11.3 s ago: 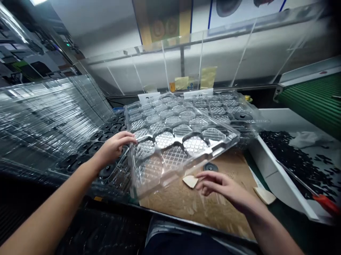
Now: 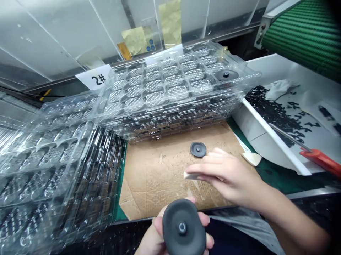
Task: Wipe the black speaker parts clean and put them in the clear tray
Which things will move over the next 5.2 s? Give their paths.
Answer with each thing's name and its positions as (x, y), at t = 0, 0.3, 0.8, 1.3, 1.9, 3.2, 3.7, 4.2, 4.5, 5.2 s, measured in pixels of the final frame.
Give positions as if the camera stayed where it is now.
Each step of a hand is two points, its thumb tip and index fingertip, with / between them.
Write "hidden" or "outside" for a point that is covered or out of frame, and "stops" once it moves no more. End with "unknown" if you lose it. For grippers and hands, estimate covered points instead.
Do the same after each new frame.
black speaker part: (184, 228) (180, 213) (167, 194) (166, 199) (169, 196) (146, 210) (138, 191) (144, 179) (153, 175) (157, 189)
white wedge sponge: (192, 175) (194, 194) (165, 201) (161, 212) (161, 213) (186, 180) (186, 180) (186, 180) (184, 175) (156, 196)
left hand: (160, 215)/(191, 199) (158, 214)/(180, 185) (168, 204)/(161, 178) (167, 215)/(160, 179) (162, 204)/(156, 178) (124, 224)/(145, 183) (116, 201)/(138, 173) (127, 185)/(135, 166) (140, 181)/(145, 165) (148, 195)/(146, 173)
right hand: (198, 183)/(185, 182) (203, 193)/(192, 189) (169, 209)/(155, 197) (174, 215)/(158, 200) (182, 235)/(164, 217) unknown

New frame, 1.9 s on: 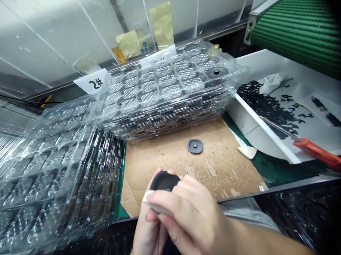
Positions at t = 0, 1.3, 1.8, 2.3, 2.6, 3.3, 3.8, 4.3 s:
black speaker part: (165, 190) (142, 203) (136, 187) (141, 176) (150, 172) (154, 185) (160, 185) (166, 180)
white wedge sponge: (156, 204) (184, 176) (184, 176) (184, 176) (183, 172) (151, 189) (172, 188) (194, 178)
left hand: (158, 197)/(153, 174) (122, 215)/(141, 178) (115, 197)/(135, 170) (126, 182)/(133, 164) (138, 178)/(143, 163) (145, 190)/(144, 171) (150, 192)/(148, 169) (154, 182)/(156, 164)

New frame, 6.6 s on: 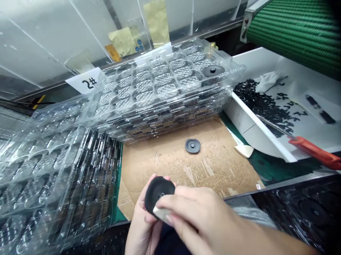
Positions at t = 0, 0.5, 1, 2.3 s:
black speaker part: (160, 197) (172, 203) hidden (173, 202)
white wedge sponge: (163, 213) (176, 185) (164, 175) (174, 177)
right hand: (162, 210)/(149, 209) (189, 197)/(173, 192) (175, 182)/(161, 179) (182, 207)/(176, 200)

